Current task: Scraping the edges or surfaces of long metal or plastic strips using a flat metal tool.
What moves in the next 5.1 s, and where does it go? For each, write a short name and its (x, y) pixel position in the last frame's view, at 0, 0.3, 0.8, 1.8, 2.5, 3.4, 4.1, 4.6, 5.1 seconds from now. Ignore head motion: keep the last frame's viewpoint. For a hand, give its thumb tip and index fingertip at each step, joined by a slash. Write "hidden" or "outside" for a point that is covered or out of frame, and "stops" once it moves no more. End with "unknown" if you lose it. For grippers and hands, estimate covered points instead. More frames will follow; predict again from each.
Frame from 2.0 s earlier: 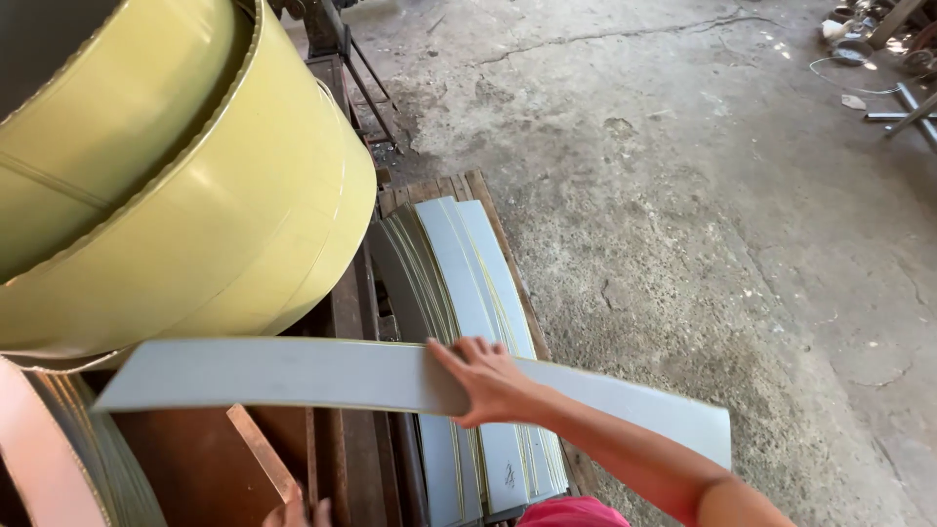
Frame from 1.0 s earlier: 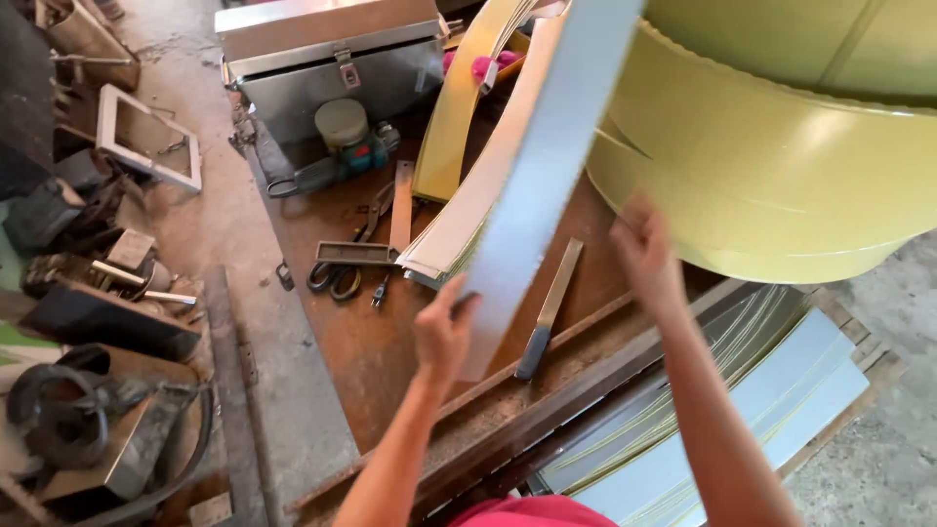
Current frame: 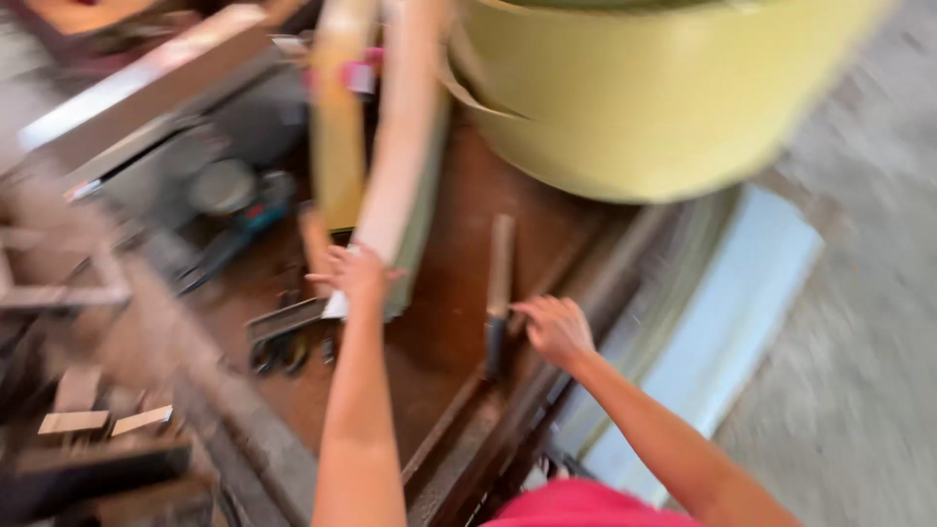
long curved grey metal strip: (400, 139) (393, 174) stops
long curved grey metal strip: hidden hidden hidden hidden hidden (858, 388) (568, 243) (455, 198) (504, 205)
flat metal tool with dark handle: (499, 297) (499, 297) (499, 297) (499, 297) (499, 297) (499, 297) (499, 297) (487, 276) (498, 281)
left hand: (413, 279)/(365, 244) (520, 347)/(492, 310) (570, 350)/(557, 303) (578, 355)/(563, 304) (578, 350)/(562, 300) (559, 361)/(542, 314) (497, 348)/(476, 317) (494, 334)/(472, 300) (482, 330)/(469, 311)
right hand: (533, 329)/(513, 314) (573, 346)/(566, 328) (619, 408)/(627, 399) (594, 359)/(606, 358) (590, 337)/(600, 343) (825, 506)/(822, 505) (719, 331)/(706, 323) (562, 243)/(565, 222) (648, 315)/(637, 323)

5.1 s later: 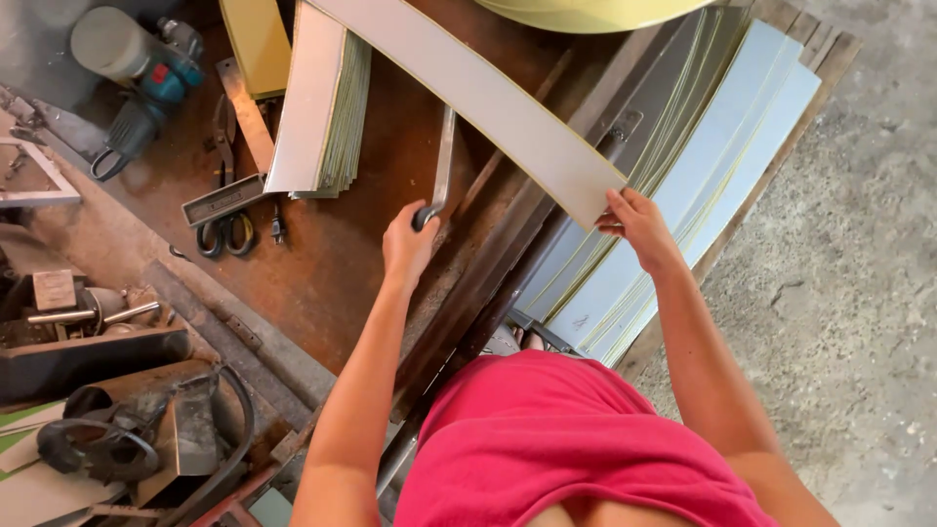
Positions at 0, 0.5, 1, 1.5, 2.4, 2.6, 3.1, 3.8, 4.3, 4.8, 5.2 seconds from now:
long curved grey metal strip: (447, 70) (433, 65) (424, 68) (429, 64) (470, 104) (474, 111) (485, 120) (484, 88) (485, 89) (482, 92) (498, 99)
flat metal tool with dark handle: (444, 164) (451, 247) (529, 222) (534, 182) (533, 210) (533, 212) (542, 208) (536, 164) (533, 185) (530, 188) (543, 165)
left hand: (434, 221)/(420, 203) (445, 322)/(431, 301) (503, 302)/(500, 265) (505, 288)/(512, 252) (506, 297)/(509, 262) (509, 299)/(511, 264) (514, 290)/(517, 257) (517, 249)/(520, 210) (517, 241)/(523, 207) (519, 249)/(522, 213) (526, 245)/(530, 209)
right hand: (613, 190)/(602, 200) (597, 196)/(588, 205) (579, 207)/(573, 215) (580, 207)/(574, 214) (622, 249)/(614, 259) (629, 255)/(621, 265) (648, 258)/(667, 238) (565, 205)/(592, 123) (571, 205)/(595, 121) (564, 195)/(591, 117) (568, 203)/(597, 129)

